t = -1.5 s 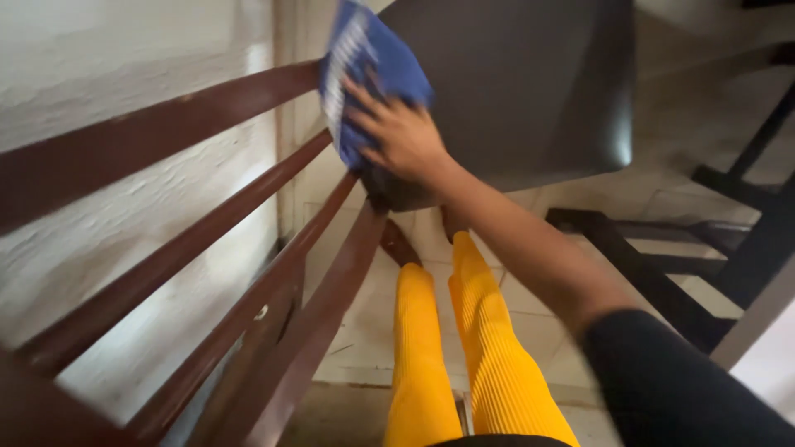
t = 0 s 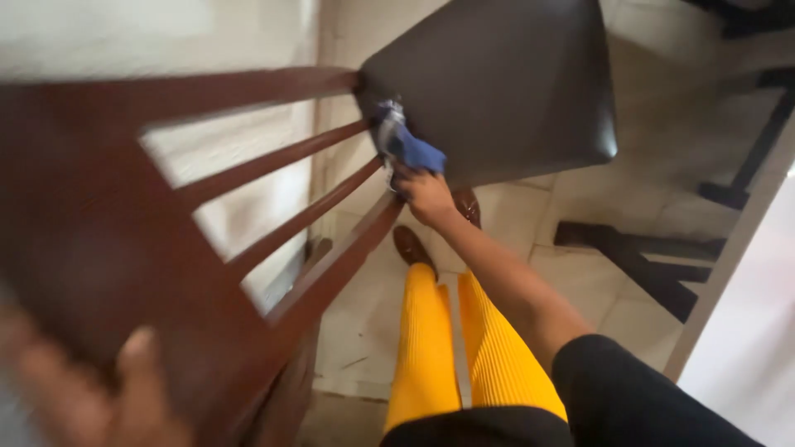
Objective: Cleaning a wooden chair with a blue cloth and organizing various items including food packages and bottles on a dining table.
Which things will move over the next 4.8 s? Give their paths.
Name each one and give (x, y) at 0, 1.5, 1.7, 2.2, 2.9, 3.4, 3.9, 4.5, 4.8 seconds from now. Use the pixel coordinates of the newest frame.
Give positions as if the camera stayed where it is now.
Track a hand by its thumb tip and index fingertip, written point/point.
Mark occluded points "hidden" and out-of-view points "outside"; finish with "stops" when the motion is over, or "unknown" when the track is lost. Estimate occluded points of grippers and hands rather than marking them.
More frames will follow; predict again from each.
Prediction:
blue cloth with white trim: (407, 144) (183, 420) (261, 438) outside outside outside stops
wooden chair with dark padded seat: (373, 143) (373, 143) (373, 143) (373, 143) (373, 143) (373, 143) (393, 158) (396, 180) (470, 200)
right hand: (412, 194)/(397, 187) outside outside outside outside outside outside outside/(316, 428) outside

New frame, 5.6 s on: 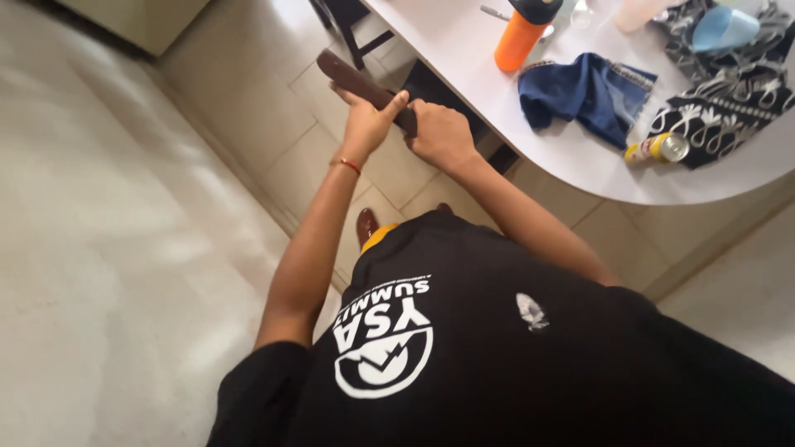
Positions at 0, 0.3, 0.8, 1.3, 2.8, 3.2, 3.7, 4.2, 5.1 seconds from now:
blue cloth with white trim: (586, 96) (586, 96) (586, 96) (586, 96) hidden outside outside outside outside
wooden chair with dark padded seat: (404, 99) (417, 105) (407, 77) (414, 68) (425, 93) stops
wooden chair with dark padded seat: (348, 25) (348, 25) (348, 25) (348, 25) (348, 25) outside outside (199, 10) (158, 8)
left hand: (404, 97)/(333, 85) (407, 80)/(375, 17) (449, 63)/(422, 78) (449, 32)/(426, 43) outside outside outside outside outside
right hand: (409, 138)/(415, 116) (426, 134)/(427, 130) (439, 126)/(453, 114) (441, 93)/(448, 85) unknown

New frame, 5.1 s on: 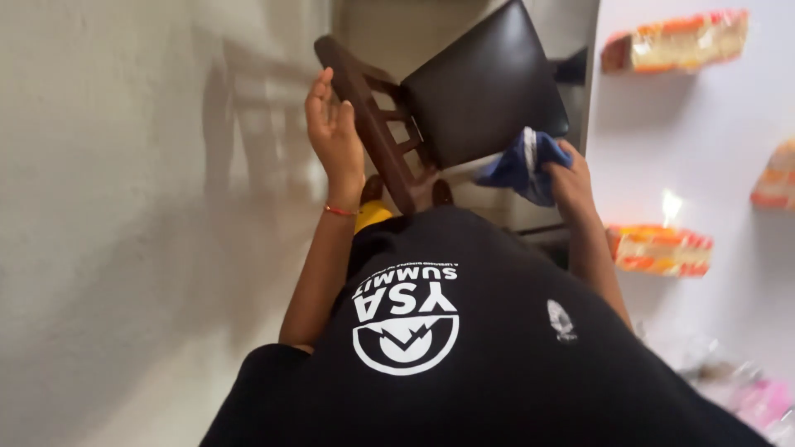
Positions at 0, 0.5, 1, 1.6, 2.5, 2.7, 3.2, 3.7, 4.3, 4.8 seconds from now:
blue cloth with white trim: (527, 166) outside outside outside outside outside outside outside outside outside
wooden chair with dark padded seat: (429, 112) (445, 3) (445, 3) (445, 3) (445, 3) (445, 3) (445, 3) outside outside (418, 30)
left hand: (355, 106)/(342, 72) outside outside outside outside outside outside outside outside outside
right hand: (542, 168)/(541, 152) (383, 5)/outside outside outside outside outside outside outside outside outside

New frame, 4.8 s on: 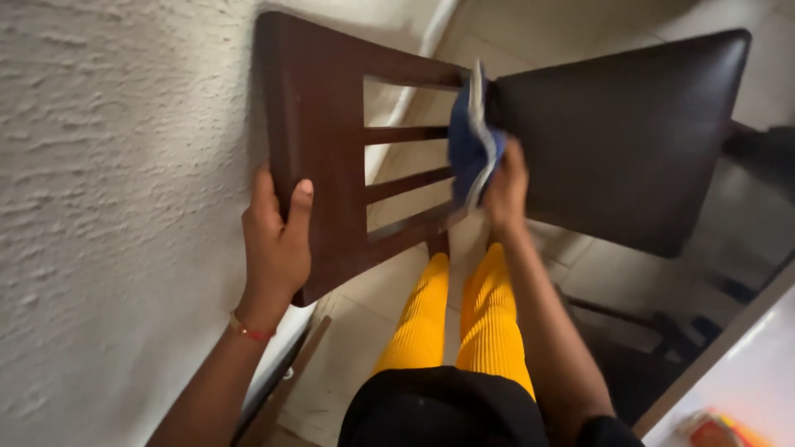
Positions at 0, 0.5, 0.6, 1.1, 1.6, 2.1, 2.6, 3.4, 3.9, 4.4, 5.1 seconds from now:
blue cloth with white trim: (473, 143) (343, 388) (363, 377) (432, 327) (378, 431) (331, 432) (383, 330) (359, 378) (311, 433) (356, 335) (401, 258)
wooden chair with dark padded seat: (478, 155) (395, 305) (389, 313) (396, 313) (405, 309) (413, 304) (403, 301) (406, 298) (407, 294) stops
left hand: (307, 178)/(295, 156) outside/(228, 433) outside/(221, 442) outside outside outside outside outside/(224, 438) outside/(223, 437) outside/(220, 437) outside/(185, 440)
right hand: (487, 150)/(483, 133) (331, 436)/(338, 400) (362, 404)/(364, 379) (414, 318)/(418, 309) (393, 442)/(394, 423) (324, 429)/(342, 384) (386, 320)/(396, 300) (369, 361)/(359, 349) (315, 406)/(314, 386) (349, 311)/(336, 323) (406, 277)/(395, 280)

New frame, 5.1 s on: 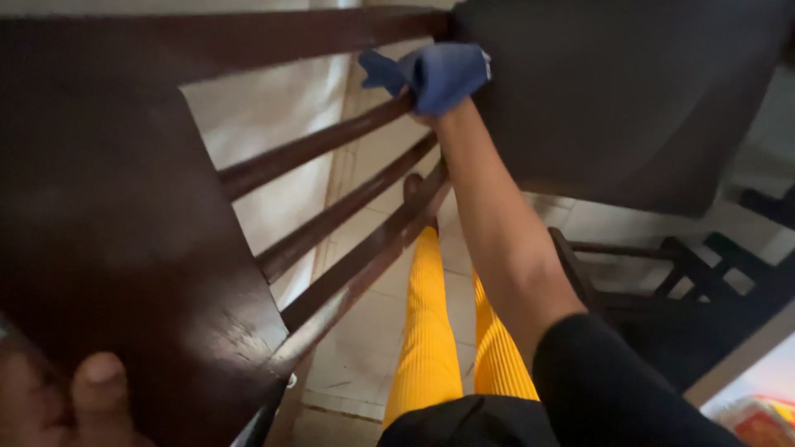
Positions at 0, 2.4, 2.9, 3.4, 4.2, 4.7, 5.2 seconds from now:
blue cloth with white trim: (435, 75) outside outside (399, 7) (175, 402) (246, 251) (407, 143)
wooden chair with dark padded seat: (429, 130) hidden hidden (455, 56) (259, 384) (267, 367) (272, 302)
right hand: (439, 107)/(419, 113) (180, 68)/outside outside outside outside/(171, 332) (226, 268)/(237, 177) (401, 88)/(394, 82)

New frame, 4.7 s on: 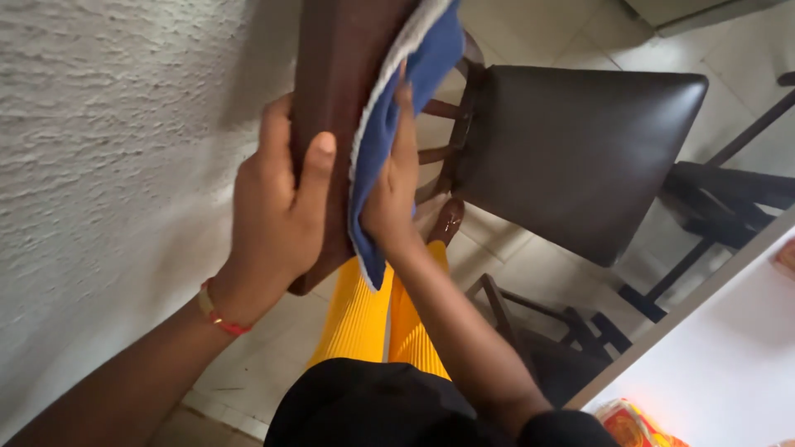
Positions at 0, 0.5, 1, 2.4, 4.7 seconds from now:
blue cloth with white trim: (391, 124) (436, 139) (460, 139) hidden (563, 133)
wooden chair with dark padded seat: (472, 143) (457, 128) (504, 131) (492, 128) (477, 127)
left hand: (326, 136)/(308, 93) (312, 126)/(299, 92) (370, 152)/(340, 98) (295, 159)/(307, 127) (467, 103)/(464, 111)
right hand: (378, 128)/(410, 76) (449, 98)/(443, 93) (463, 153)/(457, 144) unknown

